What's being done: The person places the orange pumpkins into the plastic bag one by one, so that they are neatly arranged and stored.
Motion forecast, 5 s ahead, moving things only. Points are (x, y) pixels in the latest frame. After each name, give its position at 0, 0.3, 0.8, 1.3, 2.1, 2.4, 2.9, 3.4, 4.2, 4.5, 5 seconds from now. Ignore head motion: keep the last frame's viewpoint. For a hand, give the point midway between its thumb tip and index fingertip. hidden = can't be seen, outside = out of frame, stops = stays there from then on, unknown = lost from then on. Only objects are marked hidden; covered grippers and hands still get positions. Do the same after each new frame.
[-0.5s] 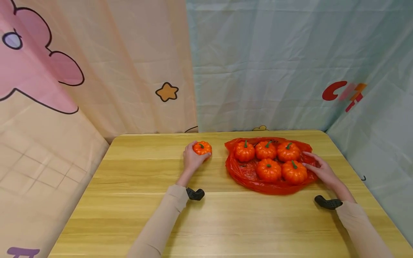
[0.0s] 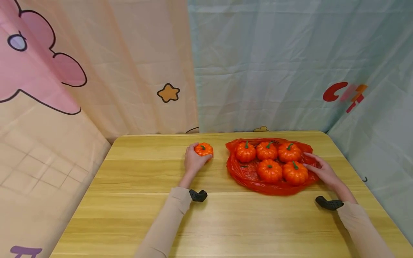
small orange pumpkin: (204, 150) (204, 150) (203, 151) (203, 150) (210, 148) (215, 147) (229, 150) (243, 154) (248, 164) (248, 165) (248, 168)
left hand: (203, 149) (203, 149) (203, 149) (203, 150) (210, 147) (215, 146) (229, 148) (243, 153) (249, 163) (249, 164) (250, 167)

